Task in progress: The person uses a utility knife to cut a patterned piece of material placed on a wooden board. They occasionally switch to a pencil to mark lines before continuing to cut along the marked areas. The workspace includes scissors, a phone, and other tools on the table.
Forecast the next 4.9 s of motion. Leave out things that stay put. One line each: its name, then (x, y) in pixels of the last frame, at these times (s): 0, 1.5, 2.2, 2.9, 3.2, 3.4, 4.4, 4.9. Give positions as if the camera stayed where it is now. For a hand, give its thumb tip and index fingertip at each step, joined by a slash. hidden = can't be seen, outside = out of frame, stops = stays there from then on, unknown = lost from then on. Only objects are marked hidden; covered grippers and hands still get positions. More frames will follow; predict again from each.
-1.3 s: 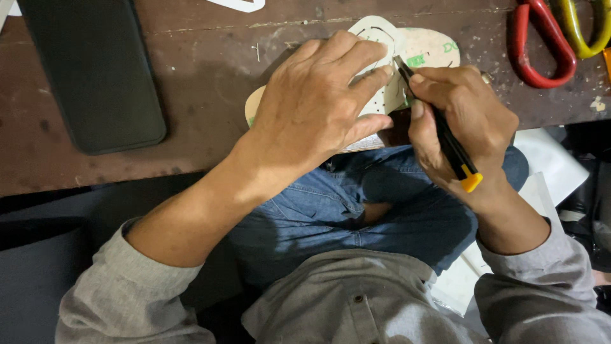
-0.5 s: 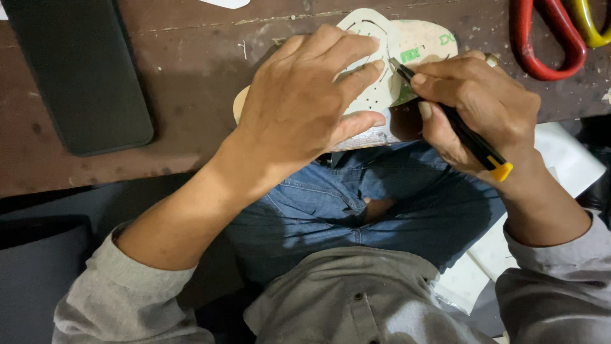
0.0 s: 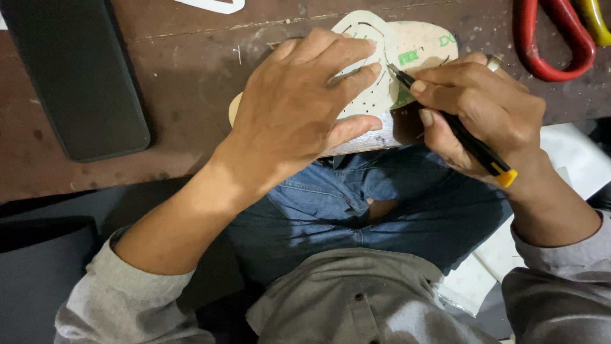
black and yellow utility knife: (453, 124) (463, 114) (496, 106) (494, 126) (496, 116) (485, 118) (475, 111) (475, 112)
slotted and perforated paper pattern: (361, 69) (358, 70) (379, 76) (376, 75) (350, 77) (347, 71) (358, 76) (355, 74)
left hand: (369, 129)/(371, 70) (365, 129)/(373, 73) (397, 121)/(388, 46) (364, 67)/(401, 14) (352, 85)/(383, 4) (357, 45)/outside (349, 59)/(362, 39) (351, 38)/(370, 17)
right hand: (426, 113)/(418, 96) (437, 97)/(431, 77) (469, 79)/(445, 71) (474, 96)/(448, 89) (474, 91)/(453, 80) (462, 89)/(444, 81) (445, 84)/(432, 71) (444, 86)/(432, 73)

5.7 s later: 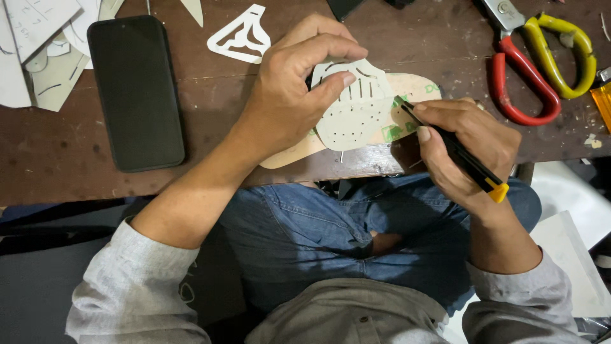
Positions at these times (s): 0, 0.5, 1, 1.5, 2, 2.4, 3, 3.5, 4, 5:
slotted and perforated paper pattern: (351, 103) (350, 102) (348, 102) (348, 101) (350, 96) (356, 95) (358, 95) (371, 101) (353, 131) (347, 127)
left hand: (351, 71)/(364, 54) (342, 64)/(360, 53) (340, 64)/(359, 53) (340, 67)/(357, 50) (319, 62)/(354, 42) (339, 81)/(359, 44) (338, 83)/(356, 46) (341, 84)/(373, 52) (314, 121)/(330, 141) (353, 149)/(358, 130)

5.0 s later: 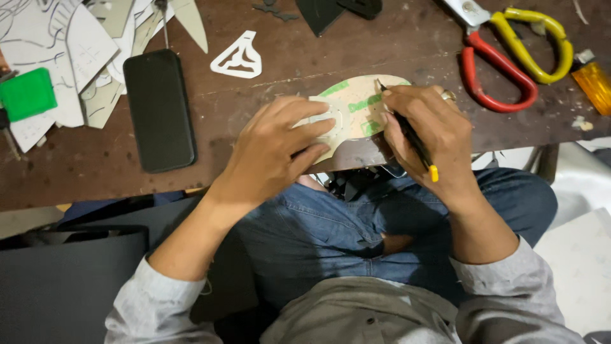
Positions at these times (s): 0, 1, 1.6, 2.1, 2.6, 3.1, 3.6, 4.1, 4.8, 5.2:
black and yellow utility knife: (408, 130) (380, 91) stops
blue pencil: hidden hidden (478, 6) (399, 108) (395, 110) (388, 114) (411, 106) (426, 103) (396, 100) (387, 111)
left hand: (327, 143)/(329, 126) (298, 131)/(319, 128) (312, 139)/(327, 126) (310, 140)/(325, 125) (312, 139)/(323, 127) (310, 142)/(319, 129) (313, 141)/(325, 127) (315, 138)/(325, 127) (315, 139)/(319, 124) (313, 140)/(302, 130)

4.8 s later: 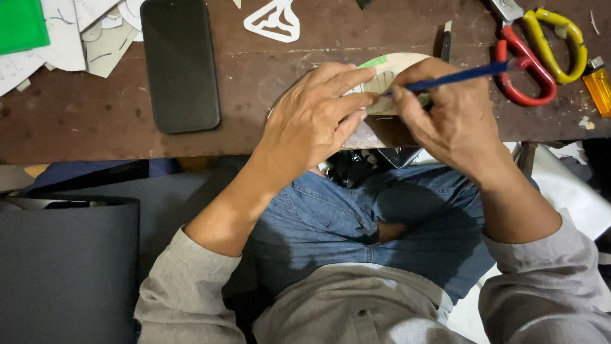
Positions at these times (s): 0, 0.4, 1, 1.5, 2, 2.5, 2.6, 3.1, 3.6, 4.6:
slotted and perforated paper pattern: (372, 91) (365, 91) (367, 92) (365, 92) (359, 92) (357, 91) (356, 91) (360, 90) (363, 90) (374, 88)
blue pencil: (454, 77) (445, 86) (433, 83) (444, 85) (422, 97) (424, 91) (423, 94) (431, 89) (453, 79) (466, 83)
left hand: (361, 110)/(370, 94) (358, 111)/(352, 99) (356, 104)/(348, 97) (354, 108)/(352, 89) (357, 110)/(339, 104) (350, 109)/(348, 66) (351, 108)/(346, 60) (358, 110)/(350, 89) (354, 103)/(349, 64) (355, 101)/(354, 83)
right hand: (399, 83)/(400, 88) (389, 78)/(386, 75) (379, 79)/(376, 75) (381, 87)/(376, 84) (372, 89)/(366, 84) (373, 84)/(367, 79) (373, 86)/(368, 83) (377, 89)/(369, 92) (382, 81)/(378, 85) (397, 90)/(392, 97)

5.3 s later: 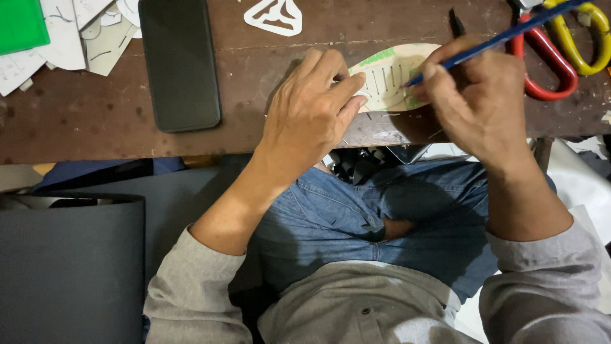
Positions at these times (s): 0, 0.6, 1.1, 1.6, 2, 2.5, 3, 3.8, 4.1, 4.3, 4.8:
black and yellow utility knife: (459, 33) (459, 33) (459, 33) (497, 66) (540, 67) (566, 52) (517, 82) (527, 19) (478, 25) (446, 13) (430, 1)
slotted and perforated paper pattern: (379, 84) (380, 86) (382, 86) (378, 101) (370, 85) (371, 82) (371, 80) (372, 66) (375, 60) (373, 64) (372, 64)
blue pencil: (496, 40) (463, 93) (515, 5) (481, 7) stops
left hand: (361, 98)/(355, 84) (360, 92)/(374, 78) (372, 99)/(362, 84) (345, 85)/(361, 89) (374, 107)/(360, 69) (387, 120)/(360, 57) (380, 122)/(365, 55) (367, 108)/(369, 50) (372, 103)/(376, 57) (371, 106)/(378, 60) (366, 106)/(381, 73)
right hand: (431, 62)/(424, 71) (421, 77)/(417, 90) (495, 25)/(519, 30) (479, 71)/(468, 44) (516, 56)/(495, 40) (496, 62)/(540, 33) (428, 79)/(435, 63) (467, 85)/(465, 62) (475, 75)/(481, 50) (453, 73)/(455, 44) (440, 74)/(437, 49)

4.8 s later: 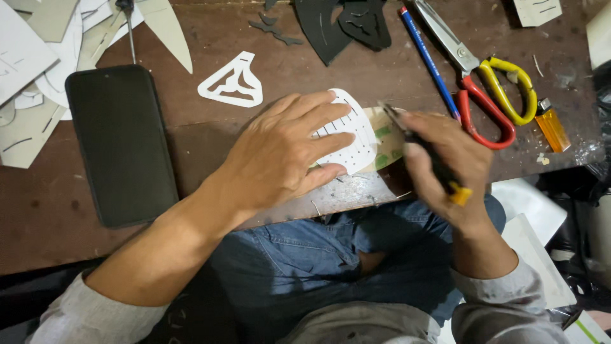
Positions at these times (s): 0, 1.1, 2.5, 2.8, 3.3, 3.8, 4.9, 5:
black and yellow utility knife: (425, 151) (410, 175) (407, 174) (404, 175) (405, 177) (406, 181) (403, 194) (403, 195)
left hand: (339, 172)/(350, 141) (341, 169)/(355, 138) (343, 169)/(355, 139) (342, 170)/(361, 138) (345, 166)/(358, 130) stops
right hand: (408, 144)/(402, 120) (385, 162)/(386, 148) (383, 162)/(384, 150) (382, 161)/(382, 150) (384, 165)/(383, 151) (383, 167)/(384, 155) (383, 179)/(387, 165) (383, 180)/(387, 166)

